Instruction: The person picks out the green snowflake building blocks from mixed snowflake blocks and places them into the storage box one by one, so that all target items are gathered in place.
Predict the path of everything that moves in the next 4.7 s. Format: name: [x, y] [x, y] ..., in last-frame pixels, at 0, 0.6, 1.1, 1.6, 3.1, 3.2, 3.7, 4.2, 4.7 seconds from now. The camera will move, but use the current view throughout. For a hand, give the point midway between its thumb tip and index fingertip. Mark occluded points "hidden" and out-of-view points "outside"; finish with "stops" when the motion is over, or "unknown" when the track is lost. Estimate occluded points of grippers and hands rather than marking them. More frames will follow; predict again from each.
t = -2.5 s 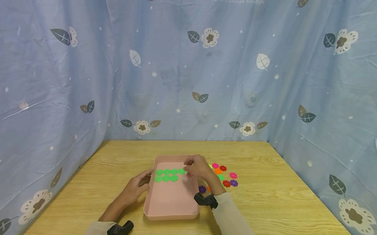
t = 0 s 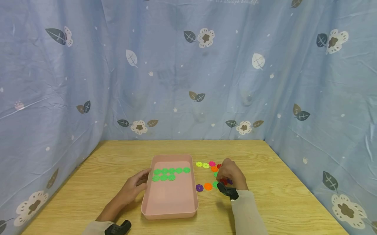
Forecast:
green snowflake block: [217, 175] [216, 174] [208, 158] [198, 159] [181, 164] [180, 165] [178, 175] stops
right hand: [220, 179] [219, 178] [210, 161] [199, 159] [183, 163] [183, 164] [182, 173] stops

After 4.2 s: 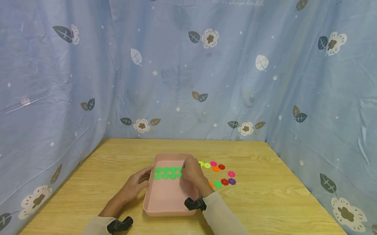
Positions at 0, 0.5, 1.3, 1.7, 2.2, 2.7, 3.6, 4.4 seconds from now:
green snowflake block: [218, 185] [218, 185] [218, 185] [218, 185] [218, 185] [218, 185] [217, 178] [202, 167]
right hand: [185, 174] [186, 173] [181, 166] [185, 162] [198, 167] [211, 176] [218, 180] [203, 166]

